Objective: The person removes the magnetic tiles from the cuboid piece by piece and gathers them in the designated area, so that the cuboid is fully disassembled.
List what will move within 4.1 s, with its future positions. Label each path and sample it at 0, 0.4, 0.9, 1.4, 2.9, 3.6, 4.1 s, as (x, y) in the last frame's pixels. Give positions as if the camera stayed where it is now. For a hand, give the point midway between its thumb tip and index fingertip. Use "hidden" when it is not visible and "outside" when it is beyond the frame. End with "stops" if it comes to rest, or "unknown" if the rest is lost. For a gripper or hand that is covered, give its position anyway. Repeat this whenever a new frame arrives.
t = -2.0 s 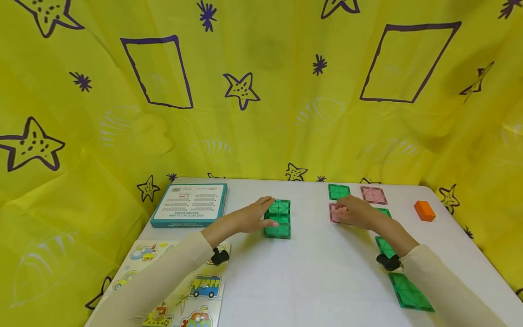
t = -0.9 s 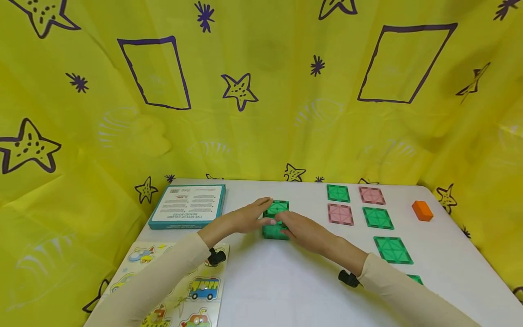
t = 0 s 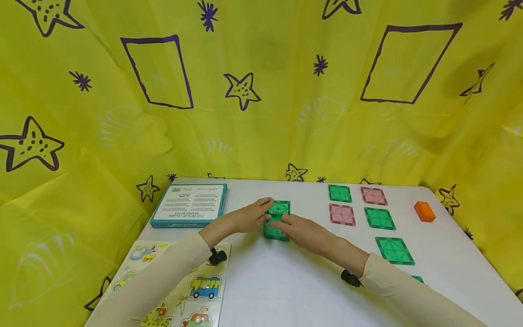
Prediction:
green square magnetic tile: (277, 230) (279, 233) (315, 229) (349, 237) (349, 247) stops
right hand: (280, 232) (282, 234) (321, 223) (356, 230) (325, 212) (282, 203) (282, 204)

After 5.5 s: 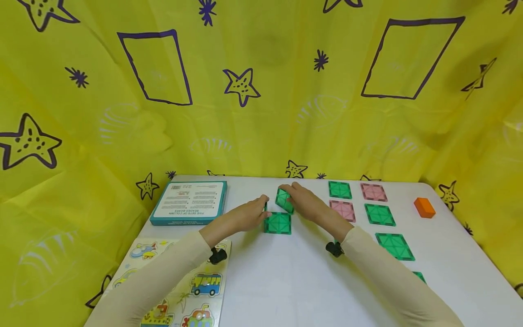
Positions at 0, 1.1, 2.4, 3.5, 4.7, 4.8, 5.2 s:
green square magnetic tile: (285, 201) (347, 225) (361, 284) stops
right hand: (287, 195) (354, 218) (372, 285) (316, 225) (284, 224) (284, 224) (289, 219)

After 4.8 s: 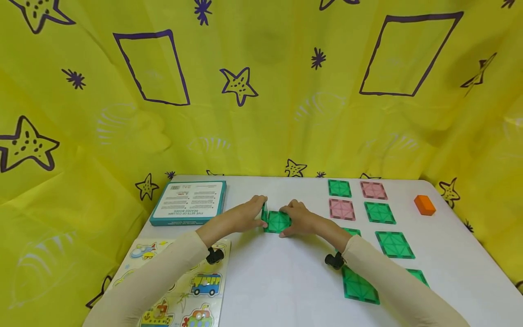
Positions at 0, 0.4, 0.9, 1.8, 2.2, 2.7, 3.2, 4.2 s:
green square magnetic tile: (278, 222) (285, 218) (304, 193) (308, 188) stops
right hand: (283, 223) (288, 218) (307, 193) (315, 192) (312, 193) (279, 210) (265, 217) (270, 219)

